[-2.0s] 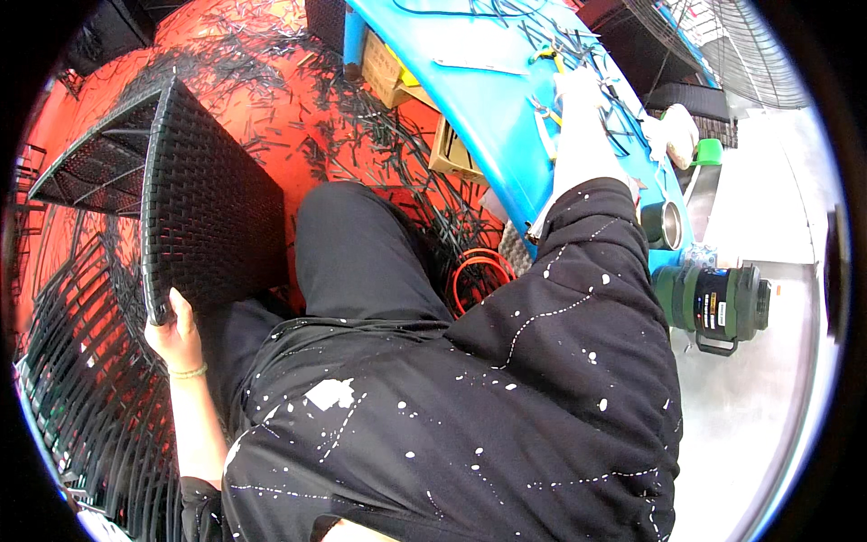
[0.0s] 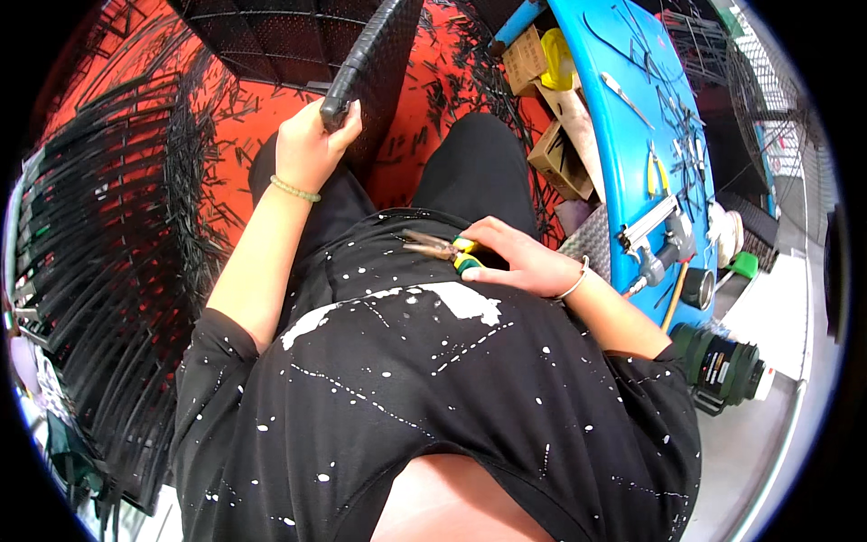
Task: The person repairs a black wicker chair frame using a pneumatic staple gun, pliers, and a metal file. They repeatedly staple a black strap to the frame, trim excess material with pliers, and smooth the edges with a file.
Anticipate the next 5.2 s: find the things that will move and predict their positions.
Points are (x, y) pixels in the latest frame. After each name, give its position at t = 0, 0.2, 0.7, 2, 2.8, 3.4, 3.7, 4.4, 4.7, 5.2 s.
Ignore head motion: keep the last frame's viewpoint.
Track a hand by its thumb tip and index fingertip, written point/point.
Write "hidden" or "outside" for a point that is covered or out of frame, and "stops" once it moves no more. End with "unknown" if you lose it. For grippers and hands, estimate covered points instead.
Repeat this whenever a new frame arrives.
black wicker chair frame: (339, 47) (341, 48) (333, 47) (319, 46) (317, 51) (316, 41) (318, 40) (334, 49) (359, 45) (350, 35)
green and yellow needle-nose pliers: (452, 251) (472, 210) (405, 176) (400, 163) (402, 153) (397, 149) (399, 160) (483, 179) (526, 224) (472, 190)
left hand: (358, 109)/(342, 116) (357, 108)/(342, 113) (360, 111)/(346, 111) (364, 115)/(345, 112) (360, 114)/(345, 107) (361, 110)/(345, 104) (362, 113)/(344, 111) (405, 141)/(389, 136) (383, 133)/(365, 133) (341, 91)/(326, 98)
right hand: (469, 279)/(459, 245) (486, 215)/(459, 220) (409, 185)/(386, 195) (376, 199)/(377, 206) (379, 184)/(394, 175) (374, 191)/(379, 180) (382, 204)/(380, 203) (463, 211)/(466, 193) (507, 240)/(507, 219) (457, 217)/(446, 197)

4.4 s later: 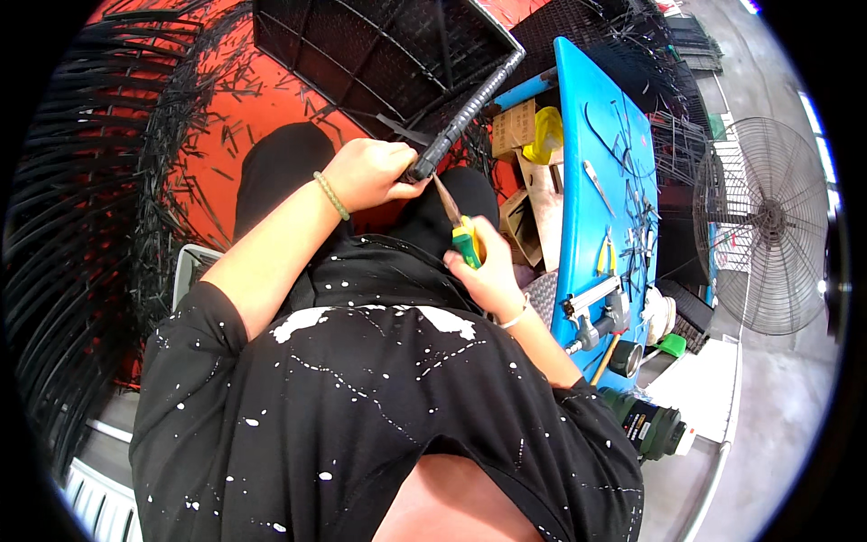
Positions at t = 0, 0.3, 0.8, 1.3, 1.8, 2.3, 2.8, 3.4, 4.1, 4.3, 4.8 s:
black wicker chair frame: (393, 75) (415, 81) (411, 68) (412, 94) (407, 89) (409, 86) (406, 84) (430, 70) (440, 54) (443, 50) (439, 46)
green and yellow needle-nose pliers: (461, 230) (492, 277) (464, 241) (419, 224) (416, 206) (414, 203) (415, 200) (430, 182) (483, 144) (478, 130) (476, 126)
left hand: (420, 180)/(408, 171) (404, 166)/(387, 160) (383, 115)/(365, 115) (403, 171)/(377, 167) (396, 174)/(383, 163) (406, 170)/(381, 162) (396, 185)/(388, 168) (432, 165)/(413, 143) (464, 135)/(456, 108) (469, 126)/(464, 102) (465, 120)/(461, 101)
right hand: (451, 255)/(458, 240) (486, 288)/(491, 270) (447, 259)/(439, 239) (409, 249)/(417, 219) (406, 229)/(428, 196) (406, 225)/(429, 197) (409, 223)/(433, 199) (416, 204)/(443, 192) (465, 166)/(493, 161) (459, 150)/(486, 143) (459, 146)/(482, 137)

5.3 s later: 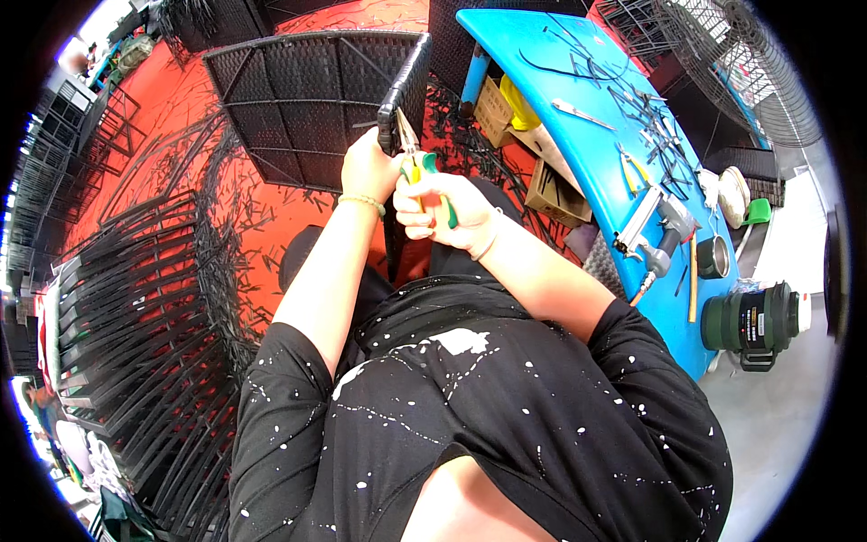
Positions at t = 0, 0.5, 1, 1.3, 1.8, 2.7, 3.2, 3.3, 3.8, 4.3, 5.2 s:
green and yellow needle-nose pliers: (416, 161) (413, 167) (428, 156) (441, 136) (421, 161) (414, 148) (404, 145) (404, 146) (462, 158) (429, 164) (438, 150)
right hand: (410, 185)/(411, 191) (394, 201)/(405, 191) (424, 172)/(438, 160) (440, 157)/(452, 145) (419, 187)/(422, 190) (408, 171)/(426, 140) (401, 168)/(415, 149) (396, 172)/(408, 160) (436, 191)/(445, 167) (426, 185)/(443, 157) (449, 171)/(457, 152)

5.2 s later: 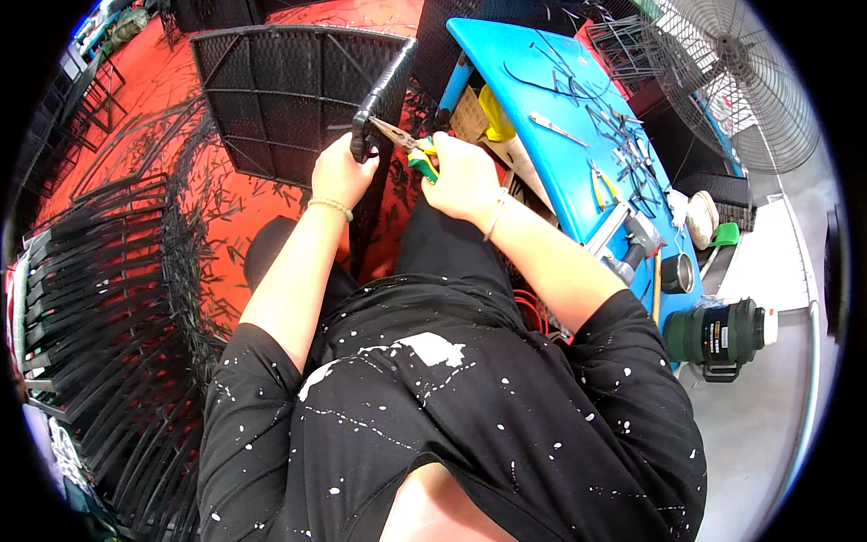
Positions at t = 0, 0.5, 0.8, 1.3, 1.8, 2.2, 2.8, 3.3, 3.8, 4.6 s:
black wicker chair frame: (322, 111) (316, 104) (312, 101) (316, 132) (308, 138) (303, 139) (299, 142) (298, 145) (300, 154) (317, 144)
green and yellow needle-nose pliers: (416, 149) (433, 113) (441, 75) (437, 133) (398, 110) (365, 107) (345, 108) (326, 119) (348, 123) (430, 240)
left hand: (375, 151)/(364, 146) (378, 154)/(367, 151) (377, 158)/(365, 154) (372, 179)/(361, 172) (379, 172)/(366, 165) (379, 174)/(366, 166) (378, 186)/(364, 175) (376, 197)/(361, 181) (375, 214)/(358, 203) (378, 233)/(363, 218)
right hand: (425, 171)/(435, 154) (470, 124)/(462, 104) (453, 110)/(456, 83) (476, 120)/(451, 100) (426, 82)/(417, 73) (376, 71)/(371, 67) (358, 122)/(356, 62) (288, 126)/(300, 99) (323, 131)/(337, 111) (430, 217)/(424, 258)

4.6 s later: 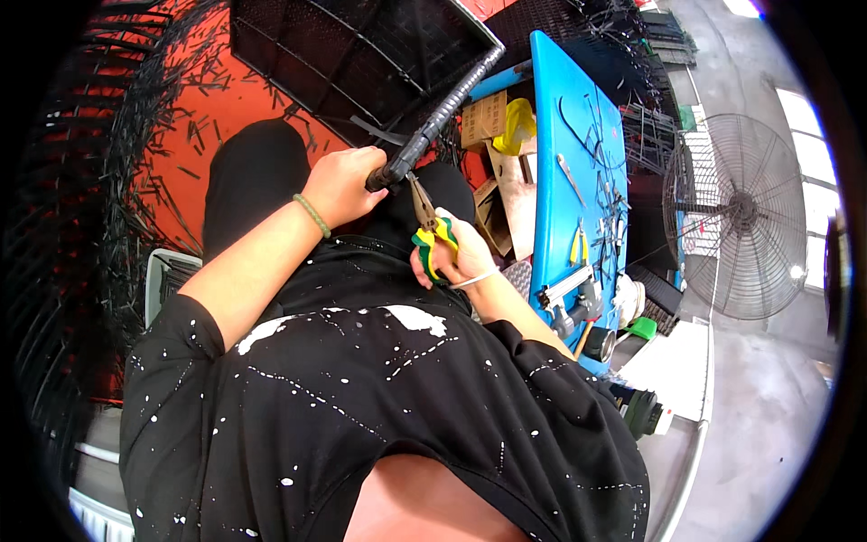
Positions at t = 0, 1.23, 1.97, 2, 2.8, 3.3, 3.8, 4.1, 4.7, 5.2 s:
black wicker chair frame: (373, 70) (364, 78) (396, 57) (396, 58) (393, 60) (390, 49) (388, 48) (376, 61) (420, 96) (419, 106)
green and yellow needle-nose pliers: (432, 228) (462, 247) (447, 181) (446, 181) (440, 179) (439, 173) (574, 231) (482, 202) (542, 197) (573, 220)
left hand: (380, 192)/(376, 171) (387, 184)/(381, 165) (410, 140)/(407, 125) (409, 141)/(407, 125) (409, 139)/(408, 122) (409, 139)/(404, 124) (408, 142)/(402, 131) (380, 172)/(376, 156) (396, 185)/(383, 139) (385, 151)/(330, 153)
right hand: (444, 207)/(418, 242) (482, 290)/(460, 248) (422, 210)/(460, 188) (421, 210)/(459, 188) (421, 209)/(450, 197) (422, 192)/(439, 184) (538, 241)/(544, 232) (472, 202)/(447, 197) (533, 195)/(522, 194) (564, 216)/(559, 215)

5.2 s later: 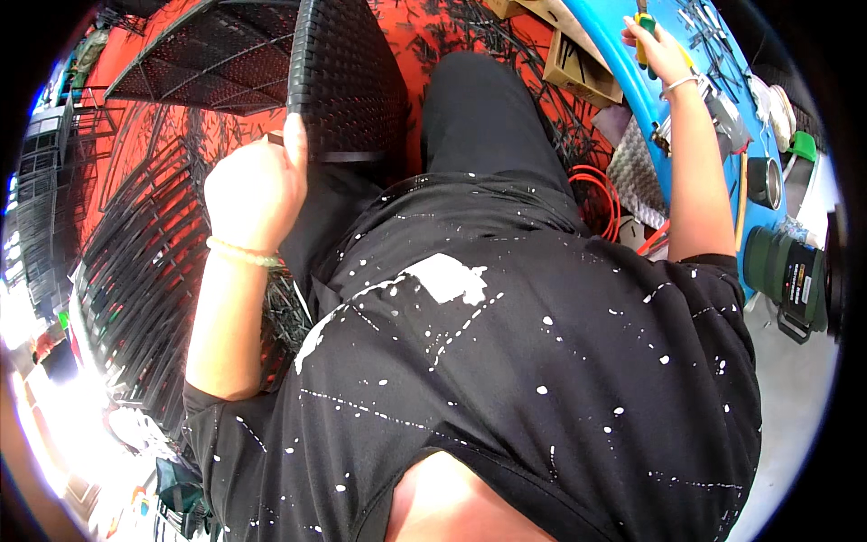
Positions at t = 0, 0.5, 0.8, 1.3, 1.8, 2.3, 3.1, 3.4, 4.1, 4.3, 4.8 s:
black wicker chair frame: (298, 68) (307, 83) (307, 108) (304, 108) (305, 104) (280, 90) (261, 111) (254, 122) (243, 139) (248, 133) (280, 130)
green and yellow needle-nose pliers: (643, 24) (638, 38) (630, 37) (633, 31) (626, 35) stops
left hand: (303, 128)/(274, 167) (280, 148)/(277, 192) (284, 172)/(283, 215) (284, 165)/(288, 211) (285, 163)/(290, 204) (288, 164)/(302, 202) (297, 160)/(304, 216) (299, 161)/(306, 219) (287, 165)/(308, 200) (291, 163)/(307, 193) (325, 210)/(306, 180)
right hand: (629, 24)/(627, 27) (624, 38)/(637, 36) (612, 35)/(635, 31) (610, 25)/(644, 32) (527, 33)/(535, 26) (329, 188)/(293, 150) (334, 187)/(309, 159) (339, 184)/(308, 170) (338, 181)/(311, 164) (341, 183)/(336, 170) (339, 179)/(343, 182)

